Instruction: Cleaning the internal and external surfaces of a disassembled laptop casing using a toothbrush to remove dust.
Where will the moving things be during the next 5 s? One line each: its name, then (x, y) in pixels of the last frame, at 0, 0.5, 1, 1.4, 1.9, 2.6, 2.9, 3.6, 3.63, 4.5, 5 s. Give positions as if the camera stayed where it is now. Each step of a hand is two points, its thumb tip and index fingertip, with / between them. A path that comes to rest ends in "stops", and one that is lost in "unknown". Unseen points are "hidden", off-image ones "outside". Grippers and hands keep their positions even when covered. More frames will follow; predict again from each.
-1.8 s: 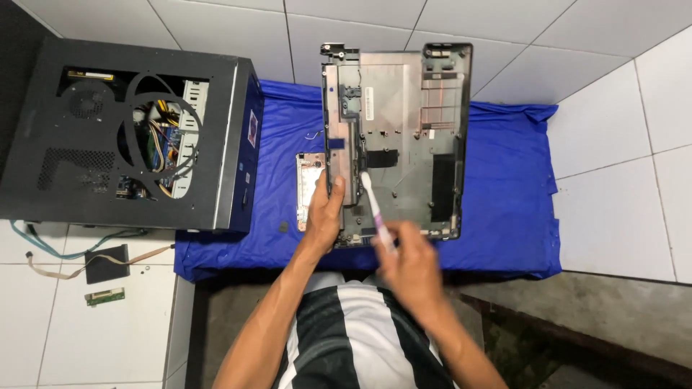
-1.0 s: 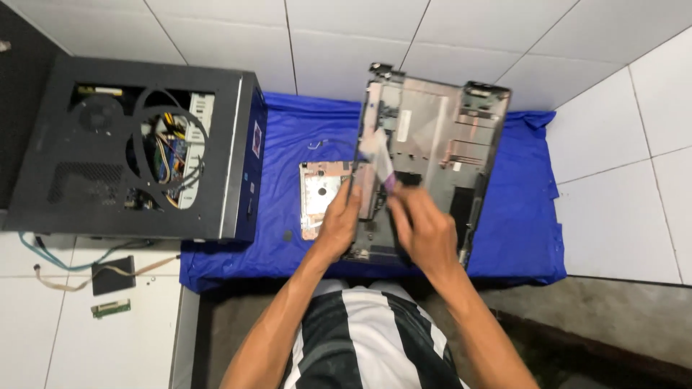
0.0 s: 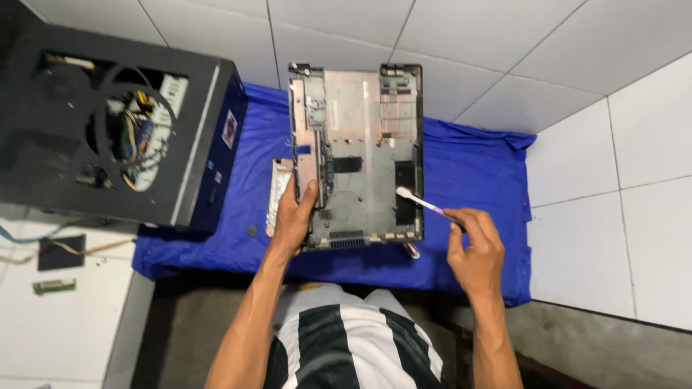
gray laptop bottom casing: (357, 157) (327, 167) (320, 136) (323, 140) (318, 141) (338, 148) (341, 142) (341, 143) (342, 144) (344, 148) (340, 156)
white and purple toothbrush: (438, 210) (413, 213) (399, 153) (404, 135) (402, 116) (344, 114) (315, 115) (336, 110) (337, 112) (353, 117) (363, 97)
left hand: (313, 176)/(311, 167) (293, 195)/(287, 186) (270, 151)/(276, 147) (268, 152)/(277, 150) (255, 151)/(267, 141) (281, 159)/(289, 149) (276, 153)/(283, 142) (290, 165)/(284, 136) (289, 164)/(284, 135) (290, 162)/(290, 139) (290, 171)/(290, 149)
right hand: (454, 222)/(444, 213) (427, 221)/(417, 214) (411, 167)/(404, 156) (418, 148)/(409, 138) (419, 132)/(407, 117) (345, 139)/(342, 118) (308, 139)/(311, 117) (364, 129)/(343, 113) (367, 128)/(346, 113) (374, 130)/(363, 119) (377, 116)/(366, 102)

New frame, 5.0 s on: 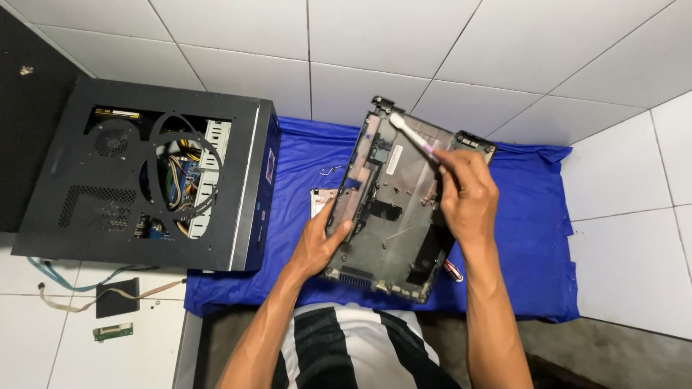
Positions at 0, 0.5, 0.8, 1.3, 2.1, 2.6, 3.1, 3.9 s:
gray laptop bottom casing: (402, 202) (366, 172) (392, 170) (458, 214) (419, 209) (375, 183) (400, 187) (402, 208)
white and purple toothbrush: (429, 149) (440, 217) (394, 264) (451, 300) (457, 299) (390, 282) (466, 283) (487, 292)
left hand: (355, 222)/(349, 196) (319, 200)/(310, 184) (342, 197)/(332, 179) (407, 248)/(395, 223) (370, 247)/(363, 229) (321, 211)/(317, 189) (342, 219)/(340, 195) (346, 232)/(344, 207)
right hand: (444, 166)/(434, 155) (452, 236)/(445, 223) (412, 276)/(400, 271) (475, 310)/(463, 310) (485, 308)/(469, 306) (411, 290)/(397, 287) (495, 295)/(479, 291) (510, 300)/(500, 299)

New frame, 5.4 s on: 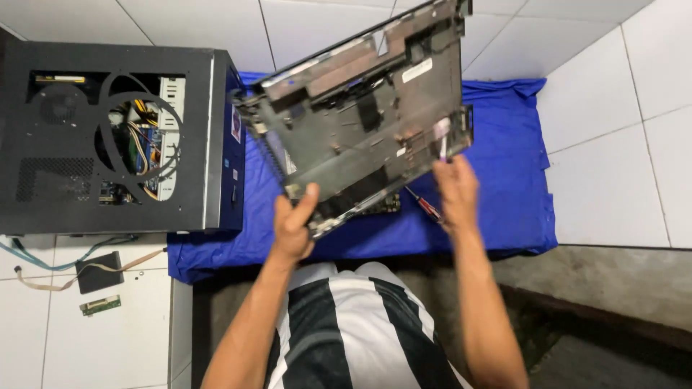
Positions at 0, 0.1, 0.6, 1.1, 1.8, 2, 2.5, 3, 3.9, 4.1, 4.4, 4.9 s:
gray laptop bottom casing: (365, 117) (347, 115) (349, 112) (365, 112) (363, 110) (357, 119) (328, 90) (279, 97) (340, 100) (356, 100) stops
white and purple toothbrush: (443, 157) (467, 157) (463, 171) (422, 194) (450, 186) (537, 171) (431, 187) (416, 174) (400, 191) (378, 208) (378, 208) (384, 200)
left hand: (314, 182)/(319, 173) (294, 184)/(300, 175) (286, 180)/(292, 176) (295, 173)/(302, 170) (298, 163)/(302, 158) (287, 162)/(290, 159) (349, 199)/(342, 184) (313, 167)/(302, 149) (321, 168)/(321, 156) (333, 175)/(332, 165) stops
right hand: (438, 164)/(439, 158) (477, 158)/(470, 152) (461, 169)/(477, 168) (423, 192)/(444, 193) (451, 185)/(469, 191) (549, 173)/(525, 168) (409, 179)/(412, 176) (429, 184)/(425, 174) (420, 199)/(408, 193) (407, 210)/(387, 208) (408, 216)/(385, 208) (410, 205)/(391, 201)

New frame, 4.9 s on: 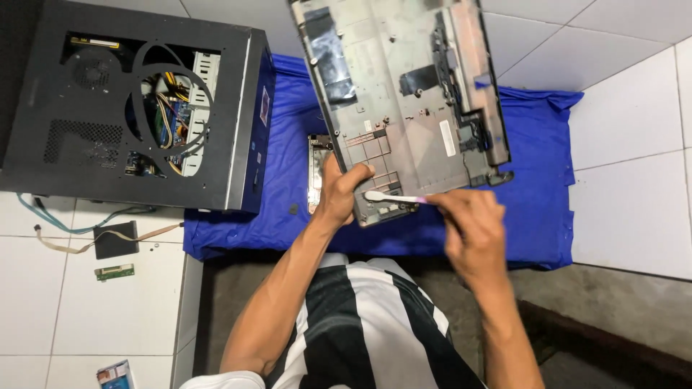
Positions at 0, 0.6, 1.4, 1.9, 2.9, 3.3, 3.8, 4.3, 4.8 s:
gray laptop bottom casing: (402, 95) (406, 102) (409, 113) (419, 118) (429, 130) (414, 110) (415, 117) (428, 112) (434, 115)
white and purple toothbrush: (419, 200) (435, 203) (429, 193) (421, 204) (494, 196) (446, 193) (441, 190) (452, 171) (432, 200)
left hand: (369, 169)/(365, 159) (368, 145)/(371, 165) (352, 161)/(370, 178) (362, 147)/(381, 174) (341, 145)/(346, 177) (387, 179)/(402, 181) (334, 158)/(360, 173) (338, 152)/(367, 163) (347, 148)/(374, 159)
right hand: (445, 208)/(427, 202) (460, 217)/(442, 206) (450, 206)/(438, 198) (438, 215)/(426, 207) (480, 200)/(495, 176) (425, 189)/(425, 179) (447, 189)/(450, 194) (462, 168)/(473, 173) (436, 196)/(447, 200)

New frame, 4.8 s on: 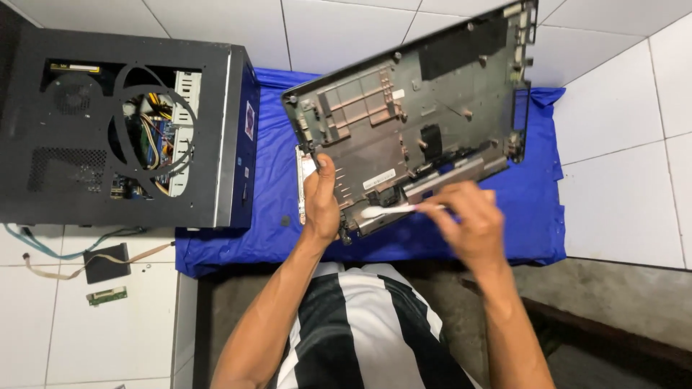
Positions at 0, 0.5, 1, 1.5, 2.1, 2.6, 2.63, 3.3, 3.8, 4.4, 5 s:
gray laptop bottom casing: (413, 122) (374, 101) (375, 96) (354, 92) (370, 101) (367, 104) (365, 105) (373, 110) (382, 112) (380, 116) (380, 120)
white and purple toothbrush: (415, 207) (385, 227) (369, 235) (432, 217) (460, 193) (487, 181) (503, 174) (486, 176) (487, 175) (525, 168) (518, 179)
left hand: (328, 160)/(358, 168) (296, 144)/(312, 127) (297, 142)/(328, 131) (269, 131)/(305, 118) (275, 138)/(307, 128) (266, 143)/(294, 136) (266, 143)/(295, 135) (275, 142)/(313, 142) (288, 147)/(328, 158) (281, 154)/(319, 169) (279, 143)/(302, 169)
right hand: (419, 203)/(430, 207) (396, 233)/(394, 232) (375, 244)/(375, 244) (443, 226)/(437, 231) (473, 192)/(468, 200) (498, 185)/(497, 187) (503, 182)/(502, 183) (498, 181)/(497, 182) (500, 181)/(496, 182) (538, 174)/(536, 175) (531, 184)/(529, 181)

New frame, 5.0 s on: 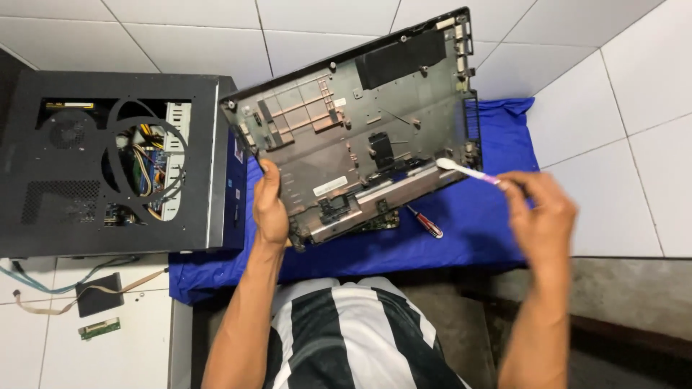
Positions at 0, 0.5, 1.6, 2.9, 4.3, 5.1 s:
gray laptop bottom casing: (359, 134) (357, 147) (362, 110) (374, 120) (379, 128) (369, 126)
white and purple toothbrush: (491, 179) (532, 165) (459, 196) (395, 226) (403, 234) (519, 191)
left hand: (266, 161)/(289, 184) (259, 155)/(294, 164) (322, 167)/(336, 158) (323, 178)/(333, 202) (331, 172)/(345, 198) (314, 167)/(329, 150)
right hand: (503, 183)/(501, 180) (530, 173)/(533, 161) (462, 197)/(463, 199) (397, 228)/(416, 226) (408, 236)/(427, 231) (524, 188)/(536, 198)

